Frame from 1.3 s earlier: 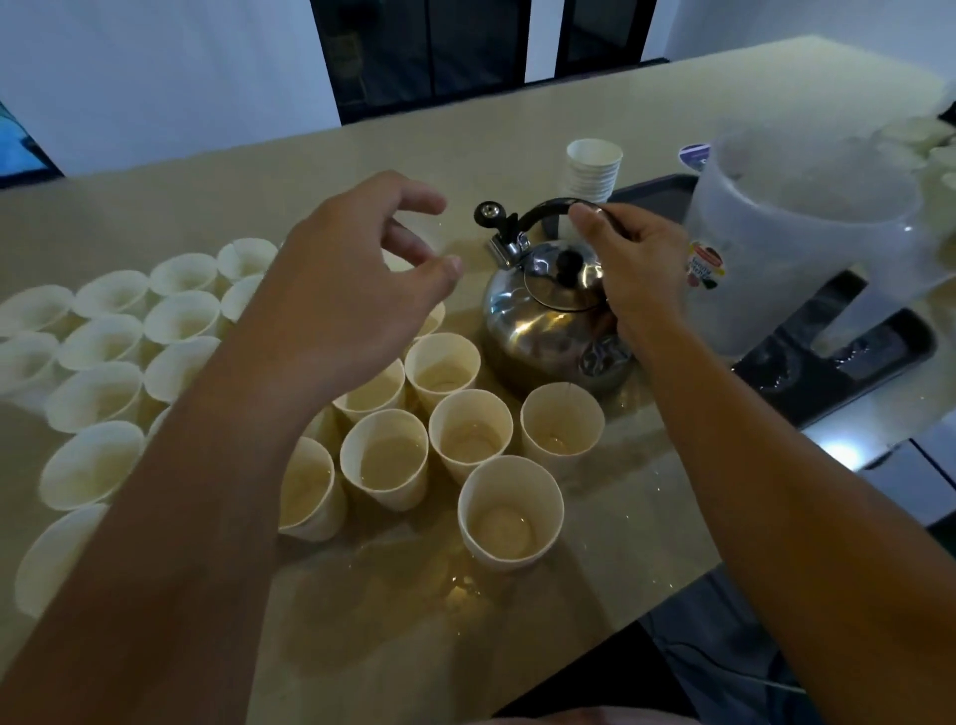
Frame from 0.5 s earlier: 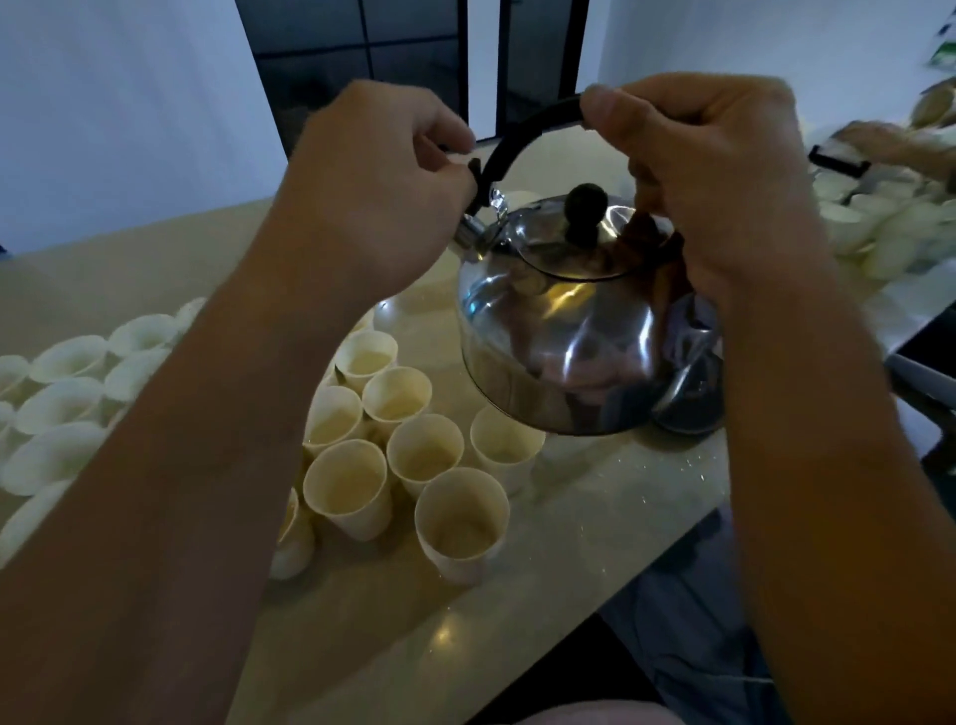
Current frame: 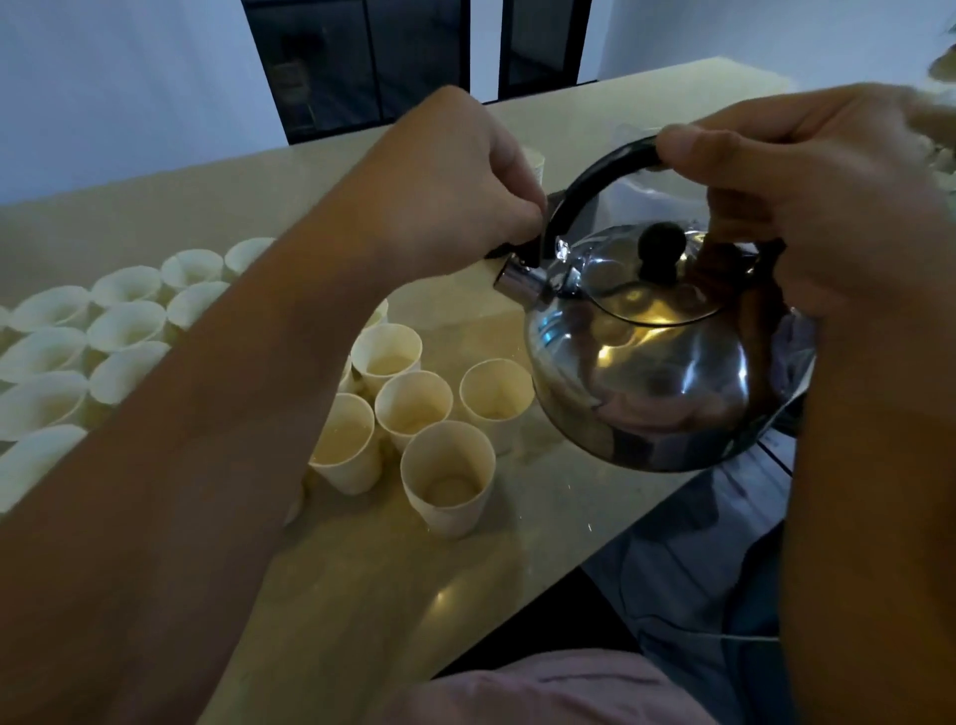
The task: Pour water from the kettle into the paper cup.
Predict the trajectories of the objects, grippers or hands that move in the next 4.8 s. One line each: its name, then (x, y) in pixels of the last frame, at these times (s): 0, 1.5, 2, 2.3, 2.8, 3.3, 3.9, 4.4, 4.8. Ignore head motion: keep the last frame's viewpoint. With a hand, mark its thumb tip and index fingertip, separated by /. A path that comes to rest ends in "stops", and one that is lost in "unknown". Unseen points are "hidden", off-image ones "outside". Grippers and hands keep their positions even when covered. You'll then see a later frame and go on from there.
steel kettle with black handle: (662, 341) (670, 368) (574, 323) (534, 304) (485, 280) (494, 305) (504, 291) stops
white paper cup: (497, 399) (497, 399) (497, 399) (497, 399) (497, 399) (497, 399) (497, 399) (505, 395) (504, 309)
left hand: (539, 209)/(560, 206) (566, 308)/(572, 295) unknown
right hand: (673, 130)/(666, 153) (669, 221)/(647, 225) unknown

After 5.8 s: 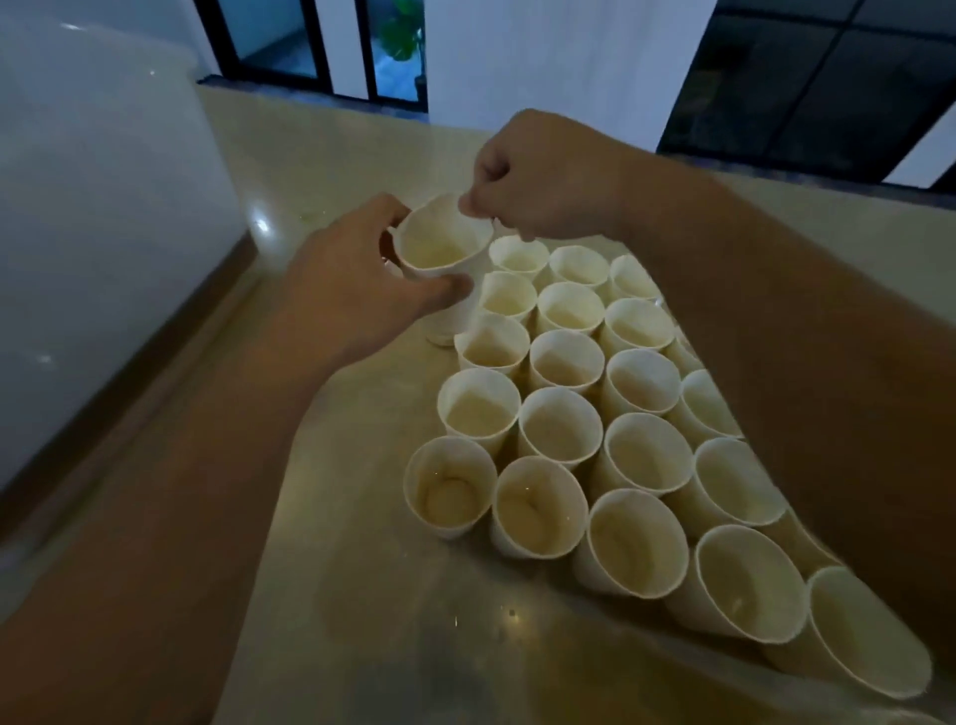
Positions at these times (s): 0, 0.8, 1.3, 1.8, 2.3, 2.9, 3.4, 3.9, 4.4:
white paper cup: (444, 257) (419, 348) (423, 348) stops
left hand: (474, 272)/(432, 228) (437, 370)/(404, 317) (434, 383)/(400, 327) (425, 330)/(429, 287) outside outside/(950, 720) outside outside outside
right hand: (458, 195)/(486, 223) (434, 314)/(453, 315) (421, 308)/(449, 317) (502, 318)/(497, 321) outside outside outside outside outside

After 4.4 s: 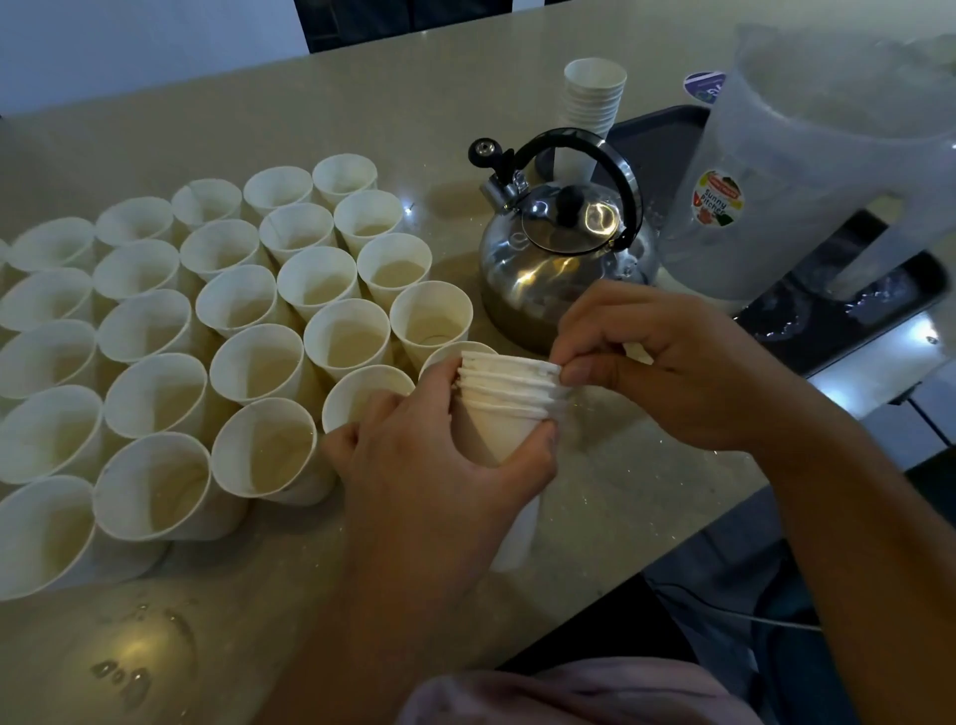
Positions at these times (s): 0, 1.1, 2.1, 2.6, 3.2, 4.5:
steel kettle with black handle: (565, 251) (565, 251) (549, 250) (575, 138) (738, 277) (795, 353)
white paper cup: (511, 369) (551, 357) stops
stack of white paper cups: (502, 431) (530, 485) (517, 485) stops
left hand: (560, 422)/(482, 347) (575, 545)/(549, 397) (463, 294)/(466, 254) (445, 72)/outside (609, 44)/(647, 16) (666, 178)/(712, 169)
right hand: (564, 365)/(545, 363) (586, 360)/(565, 336) (566, 120)/(566, 110) outside outside (911, 109)/(836, 120)

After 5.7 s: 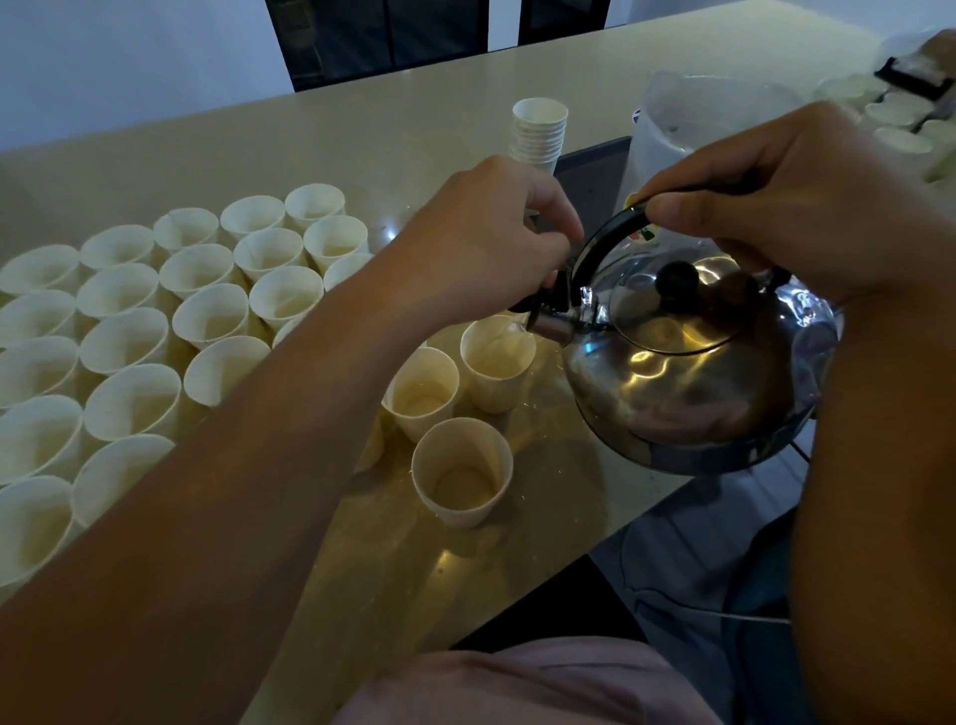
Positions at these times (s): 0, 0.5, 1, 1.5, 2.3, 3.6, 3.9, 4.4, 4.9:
steel kettle with black handle: (690, 356) (685, 347) hidden hidden (497, 254) stops
white paper cup: (497, 359) (497, 359) (497, 359) (497, 359) (497, 359) (497, 357) (503, 351) (405, 224) outside
left hand: (561, 234)/(592, 225) (565, 209)/(593, 195) unknown
right hand: (648, 201)/(634, 190) (671, 173)/(648, 164) unknown

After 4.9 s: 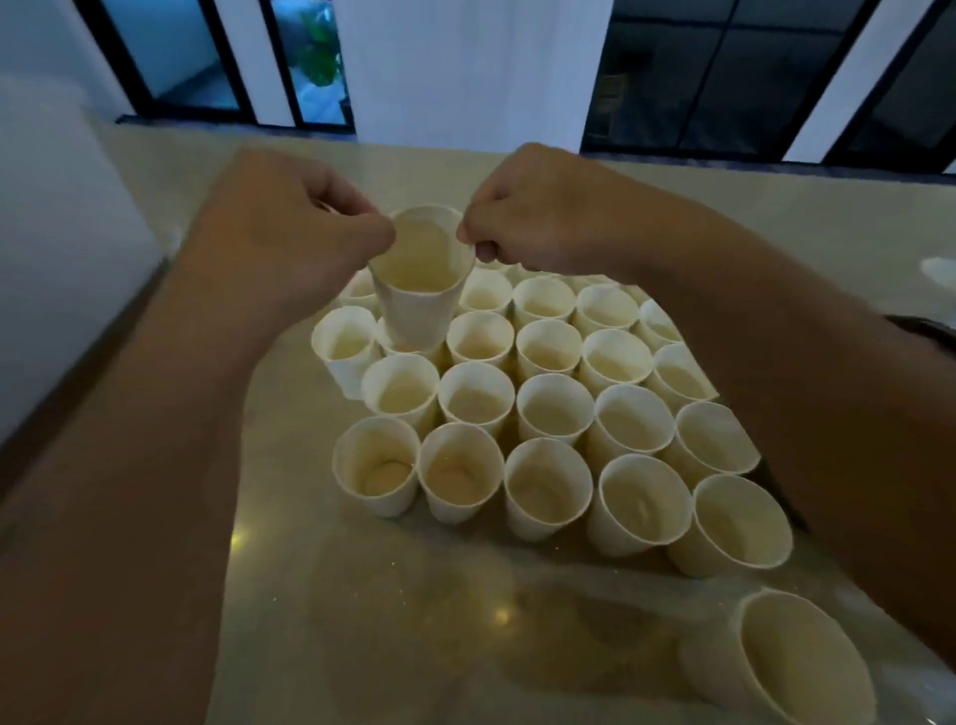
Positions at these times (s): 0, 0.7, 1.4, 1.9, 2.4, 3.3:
white paper cup: (421, 272) (308, 403) (323, 401) (323, 401) hidden hidden
stack of white paper cups: (784, 662) (784, 662) (784, 662) (784, 662) (773, 656) (776, 685)
white paper cup: hidden hidden hidden hidden (766, 638) (809, 653)
left hand: (390, 223)/(393, 222) (267, 388)/(273, 387) (275, 346)/(271, 356) (692, 509)/(698, 501) outside/(765, 601) outside/(835, 619)
right hand: (462, 224)/(481, 264) (330, 365)/(352, 374) (336, 332)/(383, 342) (766, 462)/(724, 442) (829, 658)/(821, 631) (831, 613)/(842, 623)

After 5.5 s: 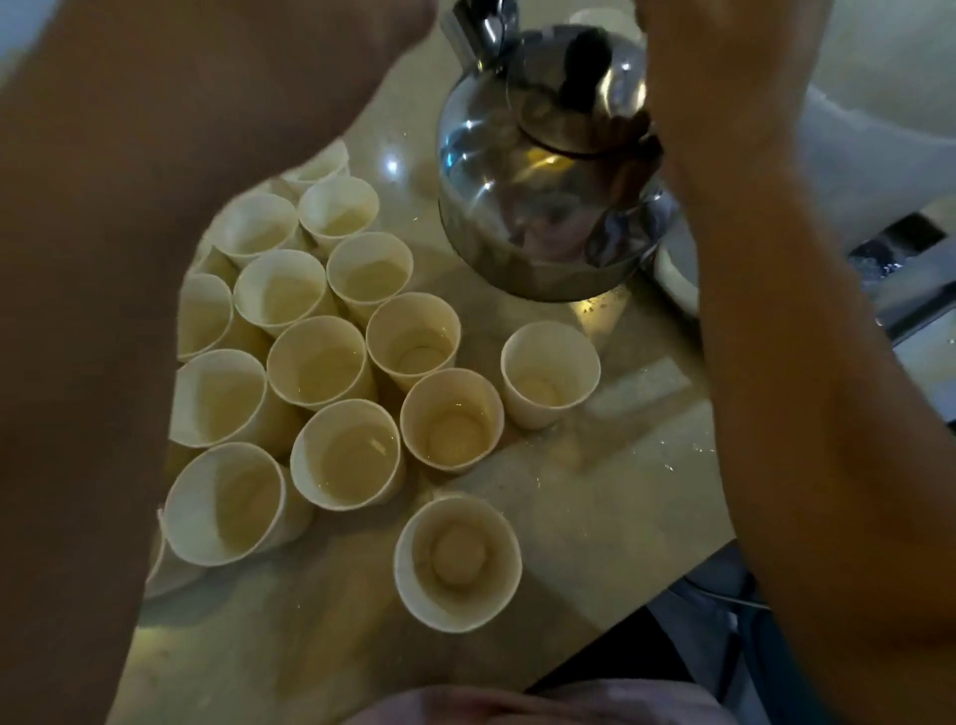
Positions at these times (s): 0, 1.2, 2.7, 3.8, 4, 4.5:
steel kettle with black handle: hidden hidden (838, 470) (574, 216) (546, 189) (538, 227)

